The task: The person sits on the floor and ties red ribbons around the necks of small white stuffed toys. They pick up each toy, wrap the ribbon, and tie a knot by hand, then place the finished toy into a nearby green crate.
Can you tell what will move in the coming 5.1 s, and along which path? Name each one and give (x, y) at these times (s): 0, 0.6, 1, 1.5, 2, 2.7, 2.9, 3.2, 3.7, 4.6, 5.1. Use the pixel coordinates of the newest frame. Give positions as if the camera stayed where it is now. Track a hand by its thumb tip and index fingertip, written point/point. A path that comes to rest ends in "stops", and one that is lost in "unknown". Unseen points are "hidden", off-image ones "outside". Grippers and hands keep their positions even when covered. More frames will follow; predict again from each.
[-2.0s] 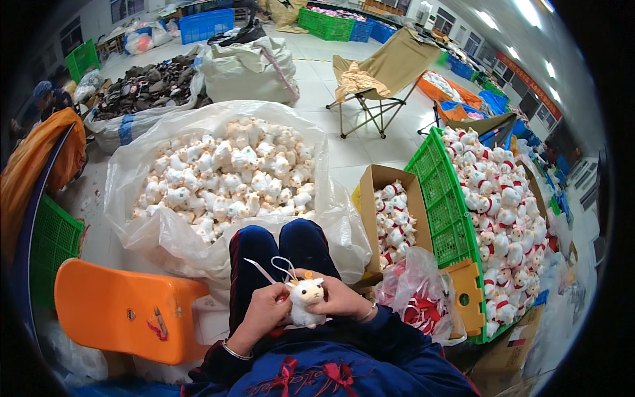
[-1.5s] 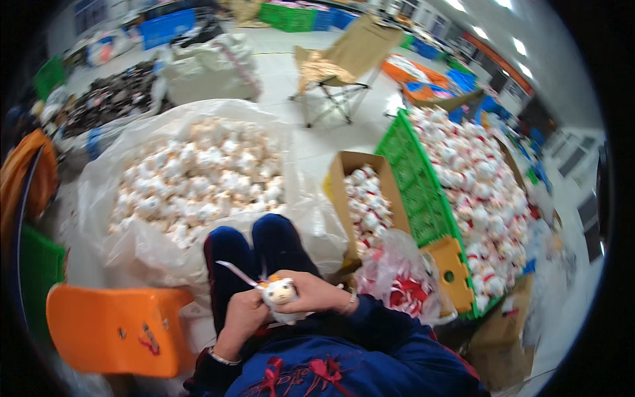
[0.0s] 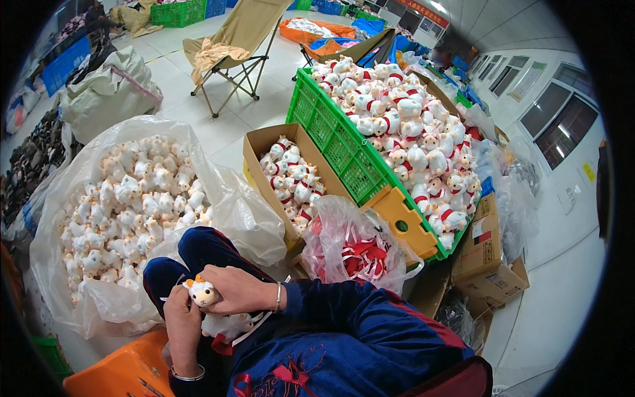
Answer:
small white plush toy with orange horns: (205, 296) (206, 287) (202, 289) (199, 284) (200, 296) (198, 298) (199, 299) (198, 297) (196, 292) (213, 282) (215, 282)
red scarf with pale ribbon ties: (187, 299) (188, 290) (190, 295) (187, 297) (190, 304) (196, 299) (196, 298) (197, 295) (194, 301) (205, 292) (205, 291)
left hand: (196, 298)/(193, 294) (196, 290)/(194, 283) (190, 290)/(188, 287) (200, 301)/(196, 296) (205, 301)/(198, 289) (198, 302)/(197, 302) (196, 301)/(197, 308) (194, 299)/(195, 307) (200, 299)/(192, 301) (217, 291)/(206, 295) (219, 290)/(206, 293)
right hand: (206, 306)/(202, 284) (204, 297)/(202, 274) (200, 302)/(204, 280) (194, 294)/(208, 276) (205, 284)/(207, 283) (203, 292)/(204, 289) (202, 288)/(208, 285) (205, 288)/(210, 286) (203, 296)/(207, 291) (220, 277)/(222, 274) (223, 277)/(225, 275)

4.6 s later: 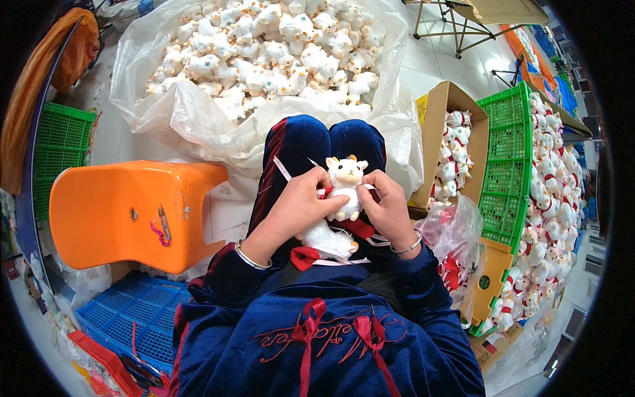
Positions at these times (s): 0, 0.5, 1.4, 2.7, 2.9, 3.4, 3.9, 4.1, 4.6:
small white plush toy with orange horns: (345, 188) (347, 189) (331, 183) (327, 190) (327, 189) (332, 189) stops
red scarf with pale ribbon ties: (327, 189) (329, 187) (319, 177) (313, 165) (315, 169) (331, 170) (332, 165) stops
left hand: (343, 200)/(324, 191) (343, 200)/(325, 188) (320, 180)/(319, 178) (308, 164)/(308, 170) (310, 165)/(310, 165) (323, 172)/(319, 170) (325, 173)/(328, 166) (326, 175)/(328, 167) (332, 171)/(329, 168)
right hand: (357, 189)/(361, 188) (362, 193)/(366, 193) (335, 183)/(333, 175) (320, 186)/(323, 183) (325, 181)/(328, 180) (330, 178)/(331, 172) (332, 175)/(334, 170) (328, 171)/(332, 167) (324, 167)/(324, 163)

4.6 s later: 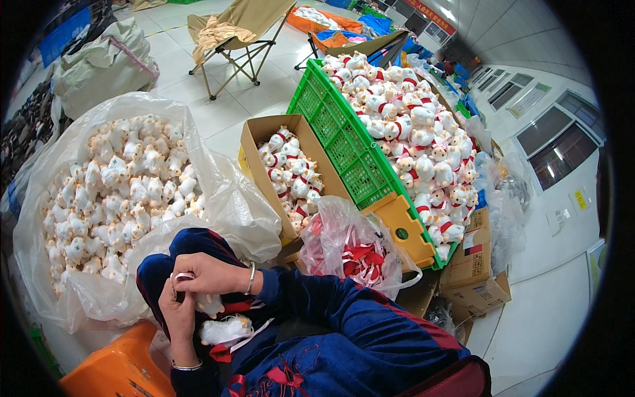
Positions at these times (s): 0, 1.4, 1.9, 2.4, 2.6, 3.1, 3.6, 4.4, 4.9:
small white plush toy with orange horns: (202, 298) (205, 287) stops
red scarf with pale ribbon ties: (182, 278) (201, 280) (197, 280) (197, 278) (201, 277) (205, 281) (199, 283) (202, 290) (203, 285)
left hand: (190, 282)/(188, 281) (201, 286)/(198, 287) (196, 283)/(192, 281) (196, 279)/(193, 278) (197, 279)/(195, 279) (204, 286)/(201, 285) (204, 289)/(199, 291) (208, 300)/(206, 293) (202, 289)/(201, 289)
right hand: (179, 286)/(178, 282) (204, 272)/(211, 269) (219, 276)/(224, 287) (205, 279)/(207, 276) (202, 278)/(203, 268) (209, 278)/(208, 273) (195, 252)/(203, 263) (206, 289)/(201, 280) (206, 285)/(206, 279)

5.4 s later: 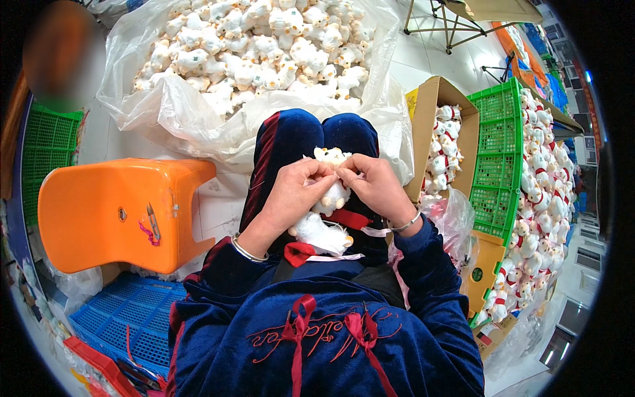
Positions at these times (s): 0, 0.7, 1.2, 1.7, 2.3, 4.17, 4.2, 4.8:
red scarf with pale ribbon ties: (335, 173) (347, 175) stops
left hand: (333, 180)/(329, 177) (342, 178)/(344, 172) stops
right hand: (339, 172)/(342, 174) (372, 146)/(365, 164) (401, 144)/(389, 161) (357, 177)/(358, 187) (351, 179)/(351, 180) (349, 172)/(351, 169) (349, 174)/(351, 171) (352, 181)/(355, 180)

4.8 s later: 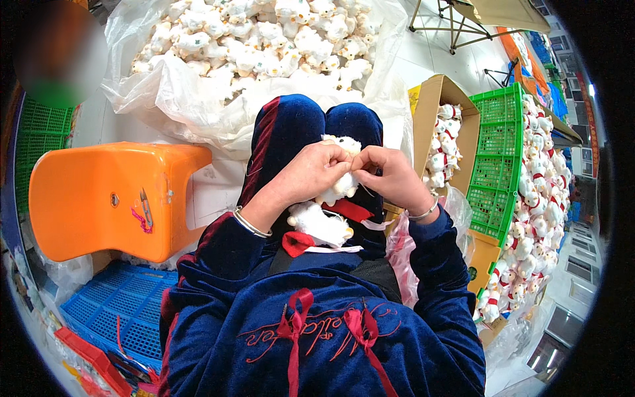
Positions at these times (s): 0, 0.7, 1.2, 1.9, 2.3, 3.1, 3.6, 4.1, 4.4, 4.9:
left hand: (347, 166)/(346, 168) (347, 171)/(344, 169) (345, 171)/(344, 168) (341, 170)/(338, 169) (339, 172)/(341, 167) (336, 175)/(332, 170) (338, 171)/(329, 169) stops
right hand: (355, 173)/(358, 171) (353, 173)/(358, 171) (350, 175)/(355, 172) (350, 177)/(355, 174) (346, 178)/(351, 175) (349, 178)/(353, 173) (377, 178)/(373, 182) (363, 168)/(361, 163) (366, 199)/(356, 209) (372, 152)/(365, 148)

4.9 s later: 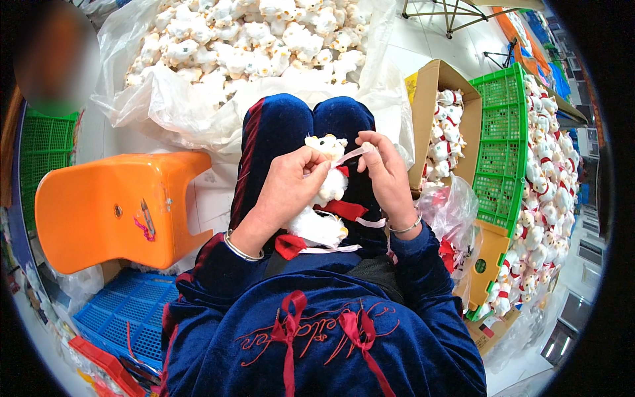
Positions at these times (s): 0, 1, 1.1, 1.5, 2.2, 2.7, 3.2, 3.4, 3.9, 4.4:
red scarf with pale ribbon ties: (339, 165) (337, 167) (337, 170) (337, 164) (335, 167) (336, 167) (333, 167) (331, 168) (326, 168) (325, 166)
left hand: (327, 166)/(323, 166) (329, 166)/(322, 170) (329, 167)/(323, 171) (328, 167)/(325, 170) (328, 169)/(324, 171) (328, 167)/(326, 171) (326, 169)/(325, 175) (324, 168)/(323, 173) (318, 169)/(314, 176) (317, 170)/(314, 169)
right hand: (363, 146)/(355, 143) (350, 169)/(354, 166) (348, 171)/(350, 169) (345, 169)/(343, 156) (342, 174)/(338, 163) (342, 173)/(338, 163) (337, 171)/(339, 170) (337, 170)/(340, 171) (335, 171)/(337, 174) (336, 166)/(335, 171)

